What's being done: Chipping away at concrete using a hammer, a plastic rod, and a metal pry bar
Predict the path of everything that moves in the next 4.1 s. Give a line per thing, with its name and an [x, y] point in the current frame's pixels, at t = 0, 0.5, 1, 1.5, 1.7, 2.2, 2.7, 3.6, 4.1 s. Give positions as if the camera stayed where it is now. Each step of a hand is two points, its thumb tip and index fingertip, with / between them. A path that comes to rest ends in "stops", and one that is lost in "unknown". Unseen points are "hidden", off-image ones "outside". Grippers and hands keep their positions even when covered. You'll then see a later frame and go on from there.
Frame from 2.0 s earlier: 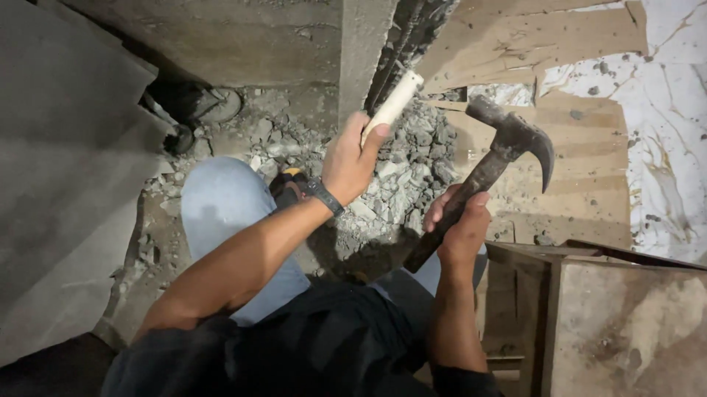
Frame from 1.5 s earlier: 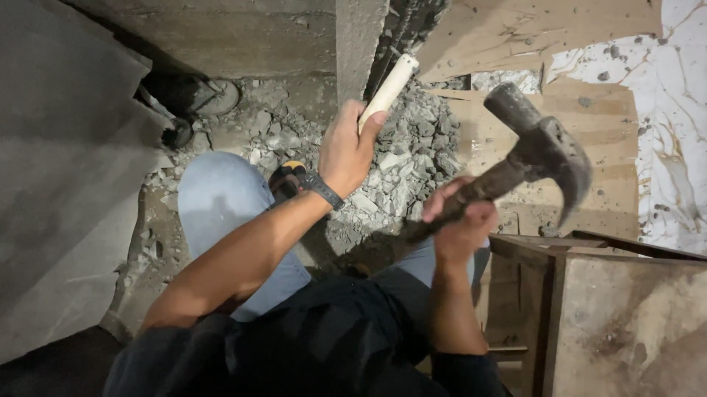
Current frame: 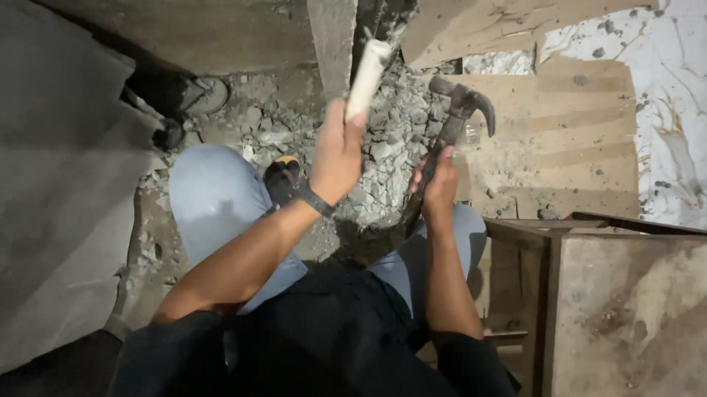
claw hammer with dark handle: [447, 138] [433, 149] [420, 187] [415, 194] [413, 171] [395, 140] [406, 185] [394, 133] [414, 160]
white plastic rod with metal spike: [363, 84] [363, 82] [347, 70] [349, 77] [349, 74] [346, 72] [346, 75] [344, 70] [354, 87]
left hand: [358, 113]/[358, 117] [335, 103]/[335, 88] [332, 95]/[328, 83] [330, 98]/[332, 89] [330, 96]/[331, 87] [330, 95]/[330, 87] [333, 96]/[328, 84] [331, 93]/[327, 81] [343, 106]/[330, 93]
right hand: [457, 146]/[422, 170] [408, 167]/[402, 180] [412, 190]/[395, 174] [423, 171]/[405, 149] [399, 197]/[385, 165] [393, 159]/[373, 154] [393, 173]/[382, 166] [405, 129]/[370, 149] [417, 178]/[386, 153]

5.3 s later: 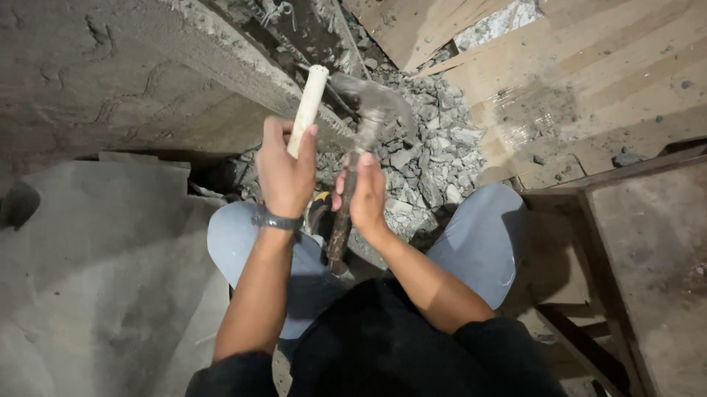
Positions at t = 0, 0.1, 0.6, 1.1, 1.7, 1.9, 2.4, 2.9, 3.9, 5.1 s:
claw hammer with dark handle: [360, 152] [361, 153] [385, 148] [405, 147] [376, 155] [377, 159] [408, 149] [369, 132] [411, 129] [397, 136]
white plastic rod with metal spike: [307, 110] [307, 111] [311, 106] [308, 108] [307, 111] [305, 114] [305, 114] [304, 115] [283, 99] [292, 115]
left hand: [312, 132]/[297, 129] [311, 129]/[297, 127] [313, 129]/[302, 128] [312, 129]/[300, 127] [309, 129]/[312, 147] [317, 133]/[308, 149] [304, 121]/[317, 148] [294, 121]/[309, 149] [294, 121]/[297, 117] [293, 136]/[303, 154]
right hand: [374, 156]/[348, 163] [371, 155]/[348, 163] [402, 144]/[370, 151] [397, 147]/[373, 156] [390, 137]/[367, 158] [390, 140]/[371, 162] [408, 153]/[379, 161] [371, 137]/[355, 164] [404, 126]/[401, 144] [402, 140]/[379, 163]

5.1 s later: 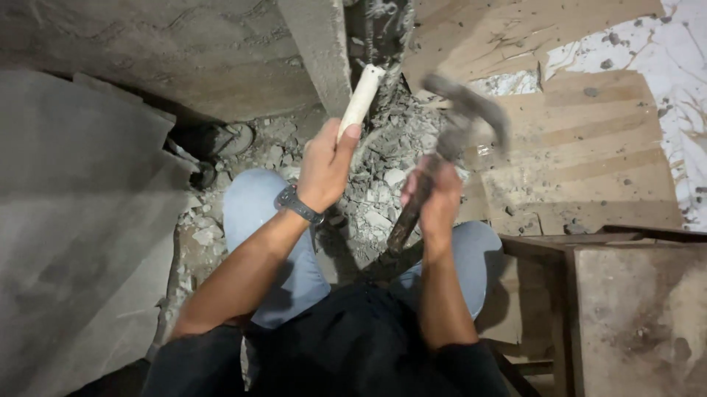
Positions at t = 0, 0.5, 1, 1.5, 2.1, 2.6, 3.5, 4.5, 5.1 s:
claw hammer with dark handle: [440, 157] [434, 140] [478, 158] [465, 158] [455, 159] [456, 167] [457, 165] [427, 165] [437, 177]
white plastic rod with metal spike: [358, 106] [377, 113] [373, 116] [379, 168] [419, 232] [355, 128] [353, 102] stops
left hand: [356, 127]/[351, 147] [361, 145]/[360, 151] [363, 136]/[365, 150] [386, 182]/[381, 197] [401, 249]/[396, 244] [353, 151]/[342, 143] [351, 134]/[349, 132] [341, 135]/[347, 129] [342, 134]/[343, 122]
right hand: [445, 162]/[411, 176] [430, 160]/[404, 175] [481, 165]/[444, 187] [471, 162]/[446, 177] [453, 160]/[440, 179] [458, 159]/[445, 180] [448, 162]/[444, 179] [423, 183]/[407, 187] [431, 201]/[400, 184]

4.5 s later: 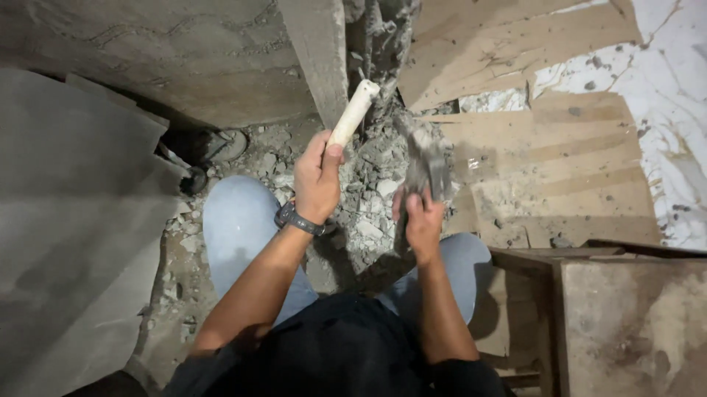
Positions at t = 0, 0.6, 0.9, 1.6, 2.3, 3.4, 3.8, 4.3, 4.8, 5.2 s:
claw hammer with dark handle: [420, 176] [430, 189] [439, 216] [407, 173] [427, 157] [443, 149] [454, 131] [466, 145] [517, 191] [440, 151]
white plastic rod with metal spike: [350, 118] [352, 118] [348, 122] [345, 128] [342, 117] [356, 77] [359, 78] [365, 116] [354, 78] [375, 152]
left hand: [336, 145]/[342, 140] [338, 145]/[338, 132] [331, 148]/[333, 134] [334, 147]/[330, 131] [329, 149]/[331, 145] [356, 115]/[355, 118] [368, 124]/[358, 135] [364, 154]/[357, 149] [356, 117]/[355, 134] [363, 179]/[363, 175]
right hand: [415, 194]/[400, 198] [423, 212]/[393, 195] [426, 207]/[399, 197] [411, 189]/[379, 197] [435, 168]/[401, 183] [436, 151]/[423, 171] [450, 169]/[435, 166] [486, 160]/[433, 186] [469, 192]/[438, 179] [450, 159]/[413, 198]

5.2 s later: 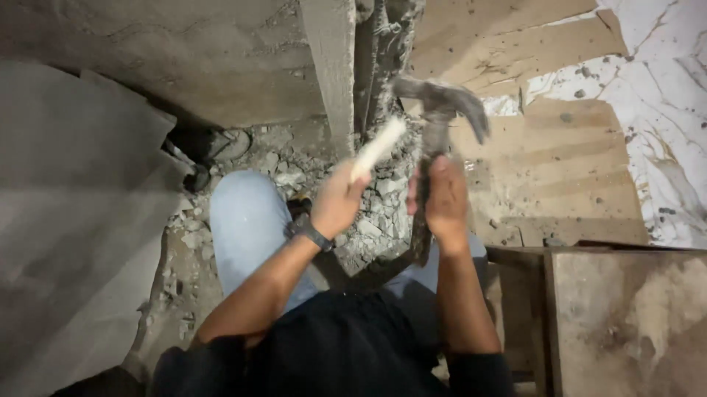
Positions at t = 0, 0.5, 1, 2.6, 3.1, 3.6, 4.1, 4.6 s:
claw hammer with dark handle: [434, 149] [464, 157] [438, 121] [427, 108] [530, 141] [431, 111] [449, 165] [402, 190]
white plastic rod with metal spike: [374, 152] [361, 83] [361, 83] [362, 86] [366, 80] [356, 89] [385, 137] [338, 224]
left hand: [364, 177]/[363, 174] [361, 119]/[371, 125] [366, 112]/[378, 125] [364, 124]/[379, 142] [365, 115]/[365, 119] [361, 123]/[367, 144] [378, 160]/[365, 151] [325, 225]/[325, 212]
right hand: [443, 156]/[409, 193] [476, 175]/[433, 192] [439, 127]/[426, 163] [428, 127]/[424, 157] [531, 173]/[481, 165] [430, 121]/[426, 153] [439, 165]/[435, 174] [397, 186]/[396, 191]

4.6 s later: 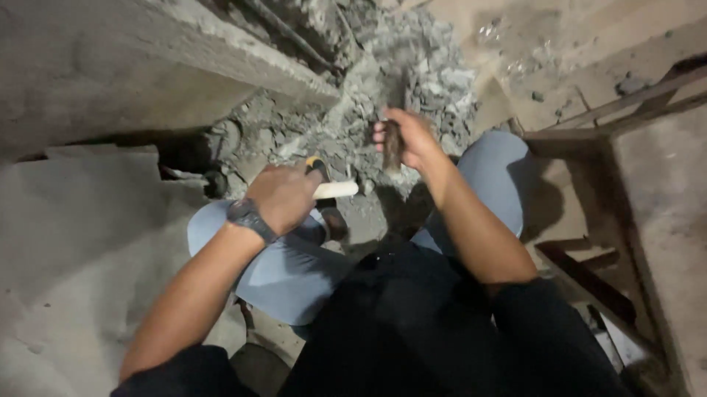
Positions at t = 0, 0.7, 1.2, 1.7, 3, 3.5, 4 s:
claw hammer with dark handle: [394, 110] [384, 74] [378, 108] [422, 42] [426, 65] [362, 144] [354, 101]
white plastic rod with metal spike: [329, 191] [328, 192] [312, 146] hidden [172, 51] [96, 52] [36, 57]
left hand: [315, 198]/[310, 184] [308, 201]/[310, 189] [291, 160]/[289, 154] [52, 91]/[55, 84] [172, 34]/[108, 6] [167, 39]/[172, 18] [151, 34]/[73, 24]
right hand: [386, 109]/[389, 113] [376, 81]/[387, 94] [388, 135]/[400, 137] [422, 76]/[429, 45] [430, 110]/[441, 106] [356, 189]/[368, 179] [340, 140]/[359, 130]

